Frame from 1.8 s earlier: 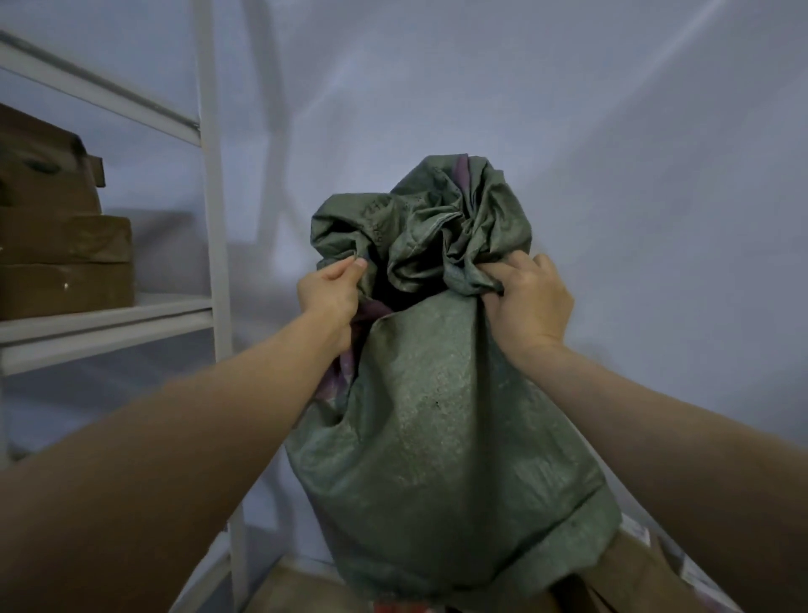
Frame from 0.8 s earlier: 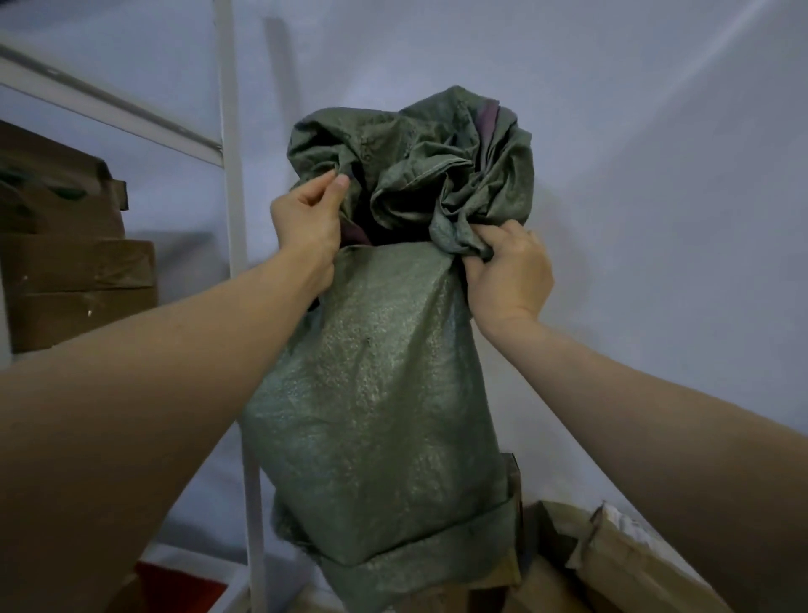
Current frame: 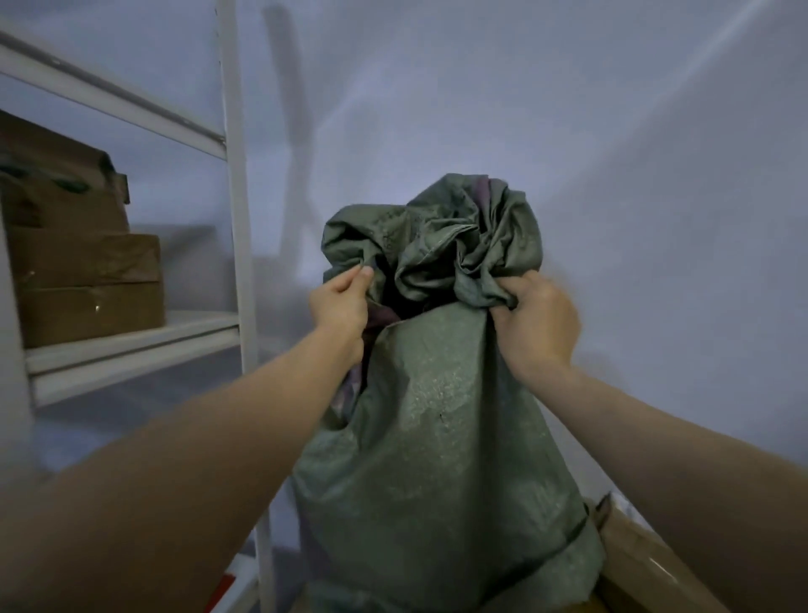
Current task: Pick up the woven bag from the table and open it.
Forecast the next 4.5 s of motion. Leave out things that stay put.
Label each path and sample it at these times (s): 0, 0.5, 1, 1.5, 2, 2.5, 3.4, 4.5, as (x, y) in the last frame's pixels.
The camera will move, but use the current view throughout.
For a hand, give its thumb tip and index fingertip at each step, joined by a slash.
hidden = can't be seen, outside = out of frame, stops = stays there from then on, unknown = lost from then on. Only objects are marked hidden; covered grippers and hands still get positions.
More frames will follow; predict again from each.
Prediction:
green woven bag: (442, 392) (431, 327) (600, 556) hidden hidden hidden hidden hidden
left hand: (373, 269)/(369, 266) (372, 150)/(359, 147) (532, 47)/(457, 69) unknown
right hand: (493, 293)/(487, 284) (528, 228)/(526, 204) outside outside unknown

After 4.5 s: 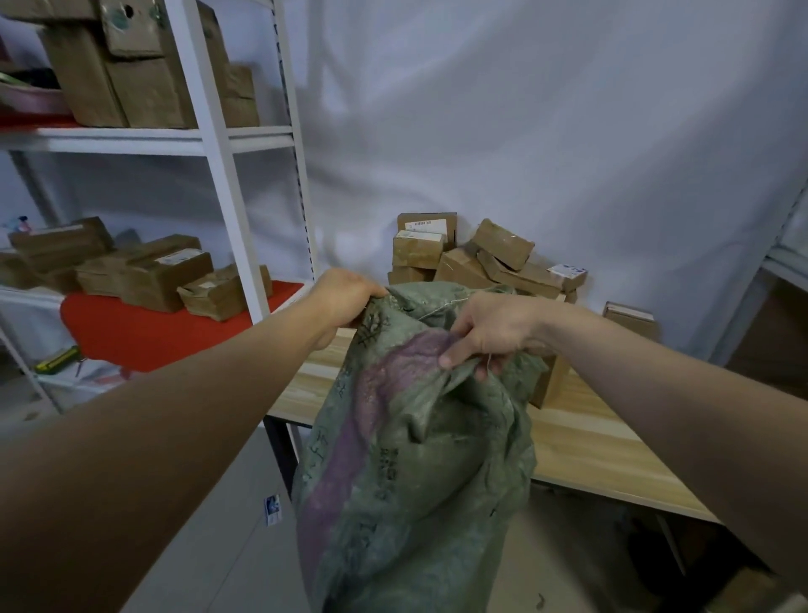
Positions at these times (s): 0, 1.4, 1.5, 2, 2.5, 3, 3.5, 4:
green woven bag: (417, 436) (454, 415) (449, 397) (458, 409) (490, 343) (501, 337) (492, 336) (483, 334)
left hand: (385, 287)/(386, 297) (364, 374)/(357, 380) (344, 314)/(342, 314) (343, 286)/(344, 286) (441, 208)/(436, 207) (502, 275)/(497, 252) (471, 315)/(466, 276) (376, 342)/(337, 385)
right hand: (439, 365)/(450, 368) (582, 204)/(573, 212) (624, 201)/(610, 214) (641, 281)/(642, 293) (691, 259)/(673, 258) (545, 289)/(592, 280) (521, 330)/(544, 301) (452, 355)/(468, 325)

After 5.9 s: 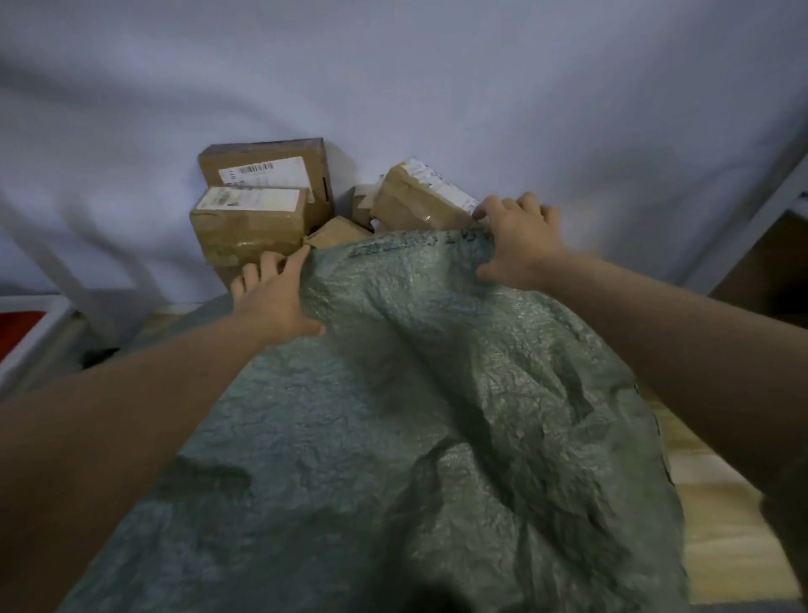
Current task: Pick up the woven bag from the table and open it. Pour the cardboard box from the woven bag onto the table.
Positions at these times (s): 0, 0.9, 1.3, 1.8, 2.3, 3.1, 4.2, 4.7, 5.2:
green woven bag: (391, 423) (347, 559) outside (415, 593) (438, 583) (399, 593) (308, 609) (231, 595) (275, 599)
long cardboard box with yellow-marked label: hidden hidden (338, 420) (338, 420) (338, 420) (317, 422) (314, 409) stops
cardboard box with white round logo: hidden hidden (510, 398) (510, 398) (510, 398) (467, 360) (451, 396) stops
left hand: (328, 328)/(303, 245) (318, 393)/(324, 341) (361, 603)/(362, 456) outside/(354, 575) outside/(346, 558) (329, 519)/(268, 469) outside (25, 504)/(28, 511) outside
right hand: (480, 268)/(479, 215) (586, 410)/(570, 376) (561, 530)/(538, 465) outside/(545, 567) (588, 585)/(580, 521) (423, 420)/(463, 363) outside/(171, 515) (169, 434)/(181, 419) outside

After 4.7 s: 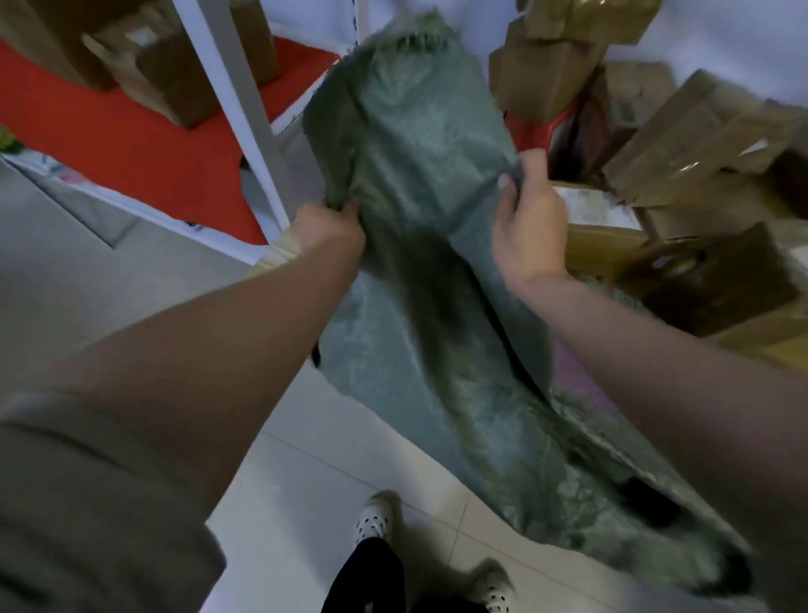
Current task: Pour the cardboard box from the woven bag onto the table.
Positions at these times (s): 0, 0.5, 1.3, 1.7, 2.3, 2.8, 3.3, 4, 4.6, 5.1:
green woven bag: (480, 341) (491, 368) (500, 377) (511, 384) (767, 496) (768, 527) (723, 514) (680, 534) outside outside
left hand: (350, 197)/(342, 207) (318, 308)/(264, 312) (343, 328)/(335, 381) (346, 329)/(327, 337) (675, 484)/(710, 454) (689, 505)/(664, 488) (565, 435)/(490, 438) (496, 453)/(461, 445) outside outside
right hand: (511, 173)/(510, 168) (379, 326)/(381, 319) (409, 370)/(387, 358) (472, 389)/(508, 359) outside/(805, 411) (741, 497)/outside (722, 516)/(713, 473) (620, 499)/(654, 427) outside outside

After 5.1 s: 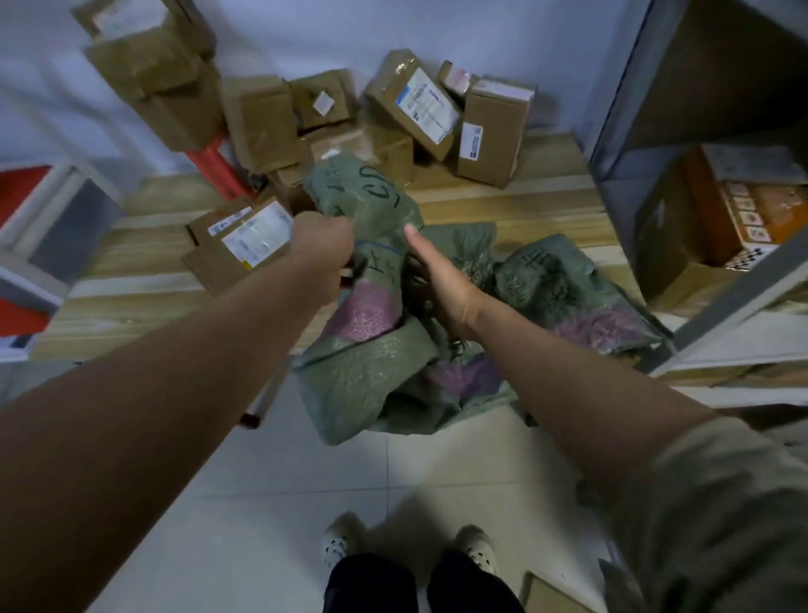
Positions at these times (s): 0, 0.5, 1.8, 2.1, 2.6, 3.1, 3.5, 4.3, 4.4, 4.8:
green woven bag: (442, 316) (439, 298) (490, 266) (514, 182) (558, 55) (587, 55) (575, 67) (570, 60) (569, 66) (570, 93)
flat cardboard box with small barcode sticker: (492, 133) (492, 133) (492, 133) (492, 133) (492, 133) (498, 76) (496, 85) (499, 79) stops
left hand: (346, 227)/(357, 228) (436, 226)/(427, 239) (447, 274)/(435, 264) (490, 193)/(472, 180) (531, 93)/(521, 88) (516, 89)/(523, 61) (489, 118)/(488, 119) (521, 125)/(523, 112) (519, 119)/(525, 111) (505, 125)/(506, 107)
right hand: (396, 226)/(385, 247) (459, 227)/(452, 246) (553, 260)/(571, 272) (517, 178)/(620, 143) (493, 157)/(550, 75) (543, 138)/(554, 83) (543, 139)/(540, 93) (515, 132)/(558, 72) (513, 154)/(536, 96) (549, 147)/(546, 110)

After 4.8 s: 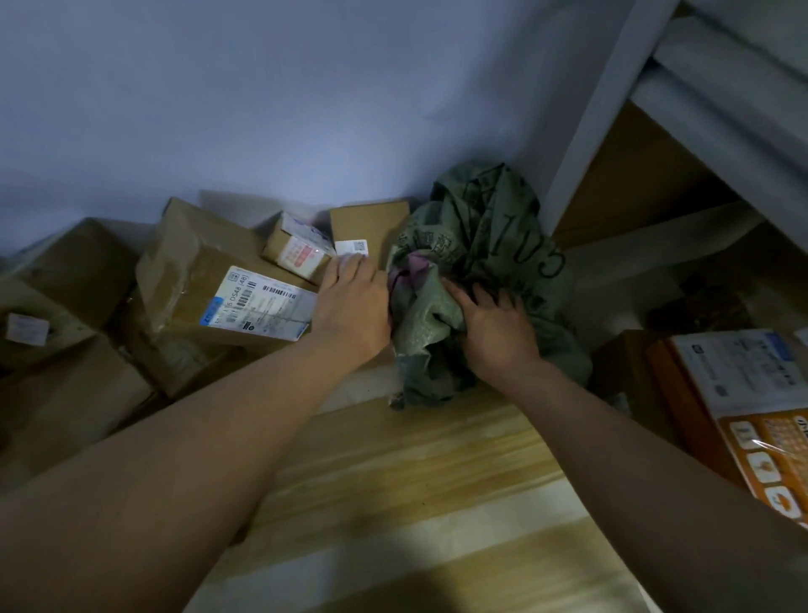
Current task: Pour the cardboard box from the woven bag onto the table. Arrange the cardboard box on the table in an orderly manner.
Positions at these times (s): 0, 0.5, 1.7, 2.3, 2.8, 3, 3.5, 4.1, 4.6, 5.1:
green woven bag: (484, 284) (474, 283) (401, 334) stops
flat cardboard box with small barcode sticker: (370, 240) (363, 263) (290, 320) stops
tiny cardboard box with red-printed label: (299, 248) (287, 244) (70, 346) hidden hidden hidden hidden hidden hidden hidden
left hand: (389, 308)/(385, 269) (368, 308)/(359, 282) outside outside outside outside outside outside outside outside
right hand: (459, 329)/(446, 272) (448, 316)/(455, 301) outside outside outside outside outside outside outside outside

